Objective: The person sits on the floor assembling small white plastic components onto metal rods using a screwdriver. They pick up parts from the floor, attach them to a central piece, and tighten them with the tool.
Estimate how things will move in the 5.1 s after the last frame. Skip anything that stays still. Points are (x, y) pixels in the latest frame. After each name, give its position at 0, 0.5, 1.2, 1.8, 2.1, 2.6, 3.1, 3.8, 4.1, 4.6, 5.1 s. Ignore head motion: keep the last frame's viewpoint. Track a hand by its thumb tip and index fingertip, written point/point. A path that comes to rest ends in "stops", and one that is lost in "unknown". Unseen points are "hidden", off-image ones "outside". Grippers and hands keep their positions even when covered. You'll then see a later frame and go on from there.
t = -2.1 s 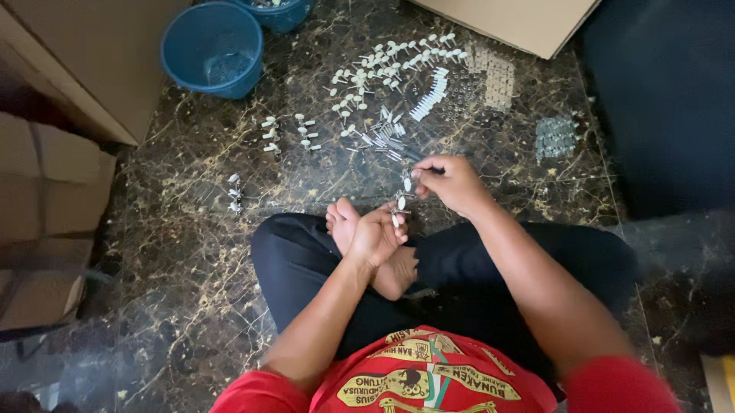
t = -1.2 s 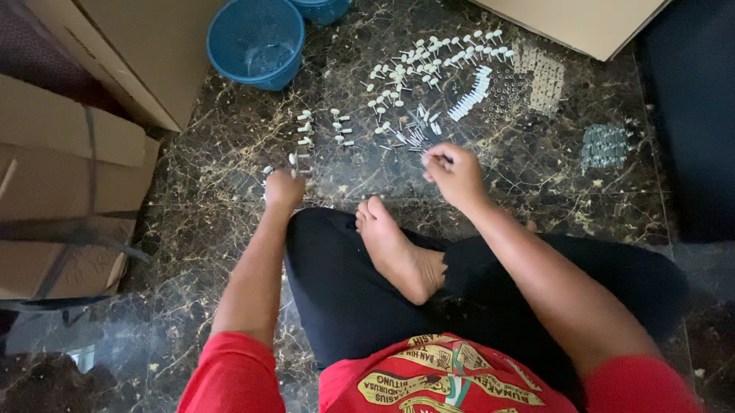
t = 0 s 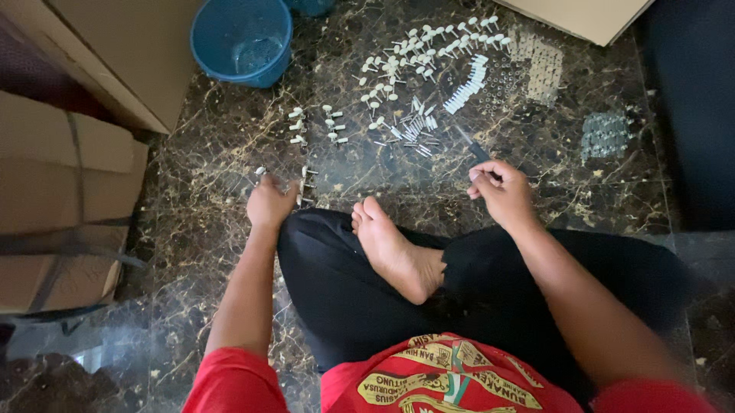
black-handled screwdriver: (478, 151) (482, 151) (487, 166) (490, 158) (485, 150) (483, 150) (480, 149) (479, 150) (479, 150) (490, 165) (490, 182)
tuning peg strip with white knobs and white posts: (297, 126) (297, 126) (297, 126) (299, 123) (299, 125) (276, 121) (273, 124) stops
tuning peg strip with white knobs and white posts: (333, 125) (333, 125) (333, 125) (333, 125) (333, 125) (333, 125) (333, 125) (293, 126) (300, 126) stops
left hand: (297, 187)/(279, 188) (294, 192)/(284, 196) (366, 171)/(363, 169) (309, 133)/(290, 134) (309, 134)/(297, 141) (278, 135)/(272, 147) (304, 118)/(288, 118) (299, 138)/(291, 144) (305, 138)/(295, 145) (369, 147)/(352, 148) (450, 216)/(433, 214)
right hand: (472, 176)/(471, 171) (477, 176)/(475, 172) (490, 176)/(488, 165) (493, 174)/(488, 155) (482, 173)/(479, 154) (477, 172)/(475, 154) (472, 174)/(469, 157) (473, 175)/(470, 156) (474, 174)/(470, 156) (477, 194)/(478, 165) (474, 201)/(474, 201)

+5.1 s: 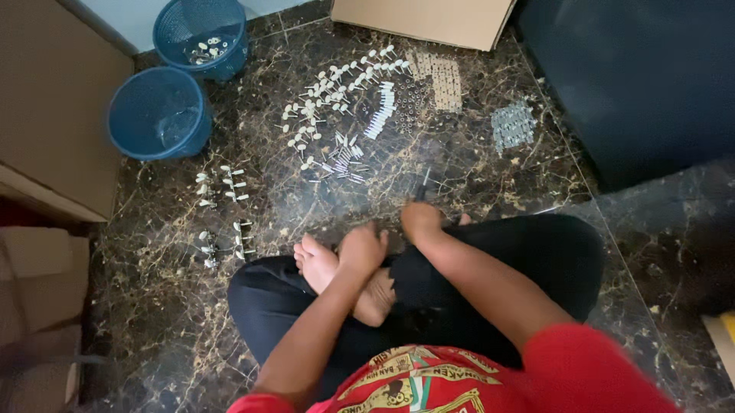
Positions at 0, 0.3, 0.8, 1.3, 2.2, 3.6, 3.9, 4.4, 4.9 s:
left hand: (387, 232)/(373, 234) (386, 243)/(373, 245) (384, 261)/(373, 270) (369, 218)/(362, 223) (409, 207)/(405, 213) (419, 225)/(411, 237) (419, 226)/(408, 238) (416, 225)/(411, 227) (407, 217)/(408, 219)
right hand: (410, 211)/(413, 210) (411, 207)/(415, 195) (405, 242)/(412, 249) (459, 151)/(465, 147) (500, 123)/(495, 126) (485, 138)/(492, 142) (486, 140)/(498, 145) (492, 136)/(495, 146) (486, 128)/(490, 133)

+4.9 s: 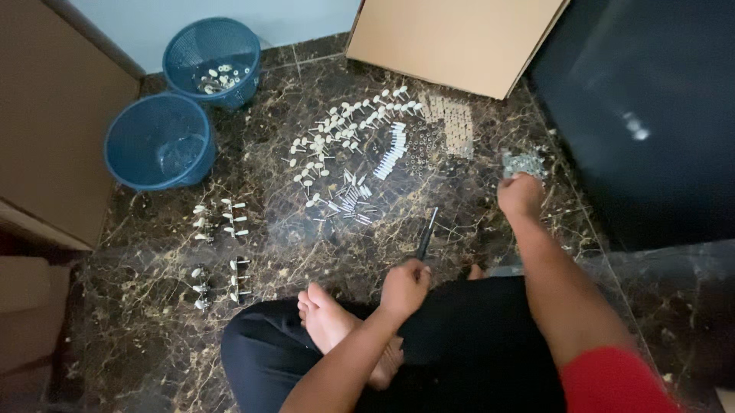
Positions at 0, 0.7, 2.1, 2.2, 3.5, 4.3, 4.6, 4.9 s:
tuning peg strip with white knobs and shiny plate: (200, 288) (200, 288) (200, 288) (200, 288) (200, 277) (211, 243) (260, 240) (292, 244)
shiny metal mounting plate: hidden (381, 258) (379, 260) (386, 260) (400, 246) stops
left hand: (425, 270)/(425, 271) (382, 260)/(395, 262) (382, 265)/(391, 257) (385, 264)/(392, 260) (203, 275)/(189, 271) (217, 268)/(222, 272) (268, 271)/(268, 269) (299, 275)/(298, 272)
right hand: (508, 180)/(510, 184) (396, 292)/(398, 292) (389, 283)/(386, 281) (393, 279)/(390, 277) (403, 267)/(402, 268) stops

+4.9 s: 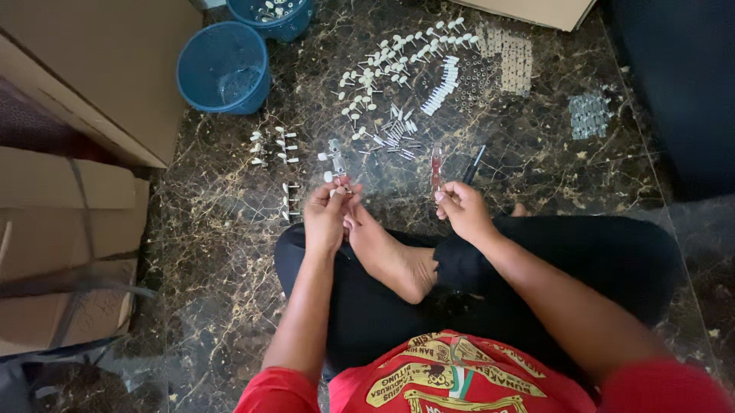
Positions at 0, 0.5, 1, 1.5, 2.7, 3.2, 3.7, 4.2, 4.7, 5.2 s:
tuning peg strip with white knobs and shiny plate: (336, 166) (364, 175) (351, 168) (354, 170) (257, 186) (252, 209) (261, 213) stops
left hand: (342, 188)/(341, 185) (366, 196)/(366, 187) (353, 196)/(355, 184) (357, 198)/(359, 184) (262, 198)/(264, 200) (249, 221)/(253, 227) (258, 224)/(259, 234) (262, 226)/(265, 226) (258, 206)/(252, 209) (416, 180)/(418, 175)

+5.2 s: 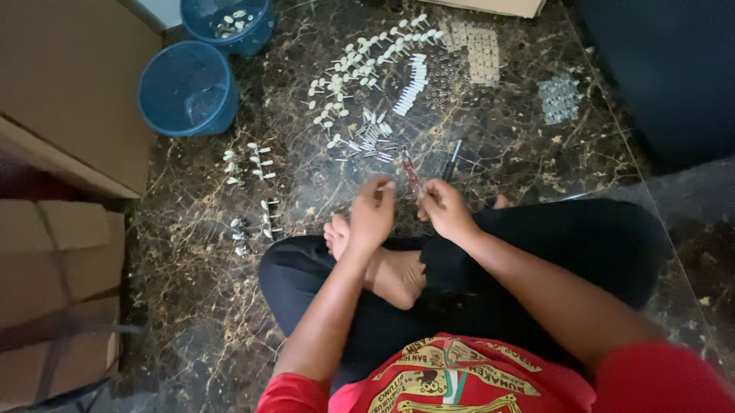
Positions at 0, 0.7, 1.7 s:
shiny metal mounting plate: (412, 178) (397, 162) (407, 161)
left hand: (390, 184)/(392, 179) (406, 171)/(407, 180) (410, 176)/(413, 178)

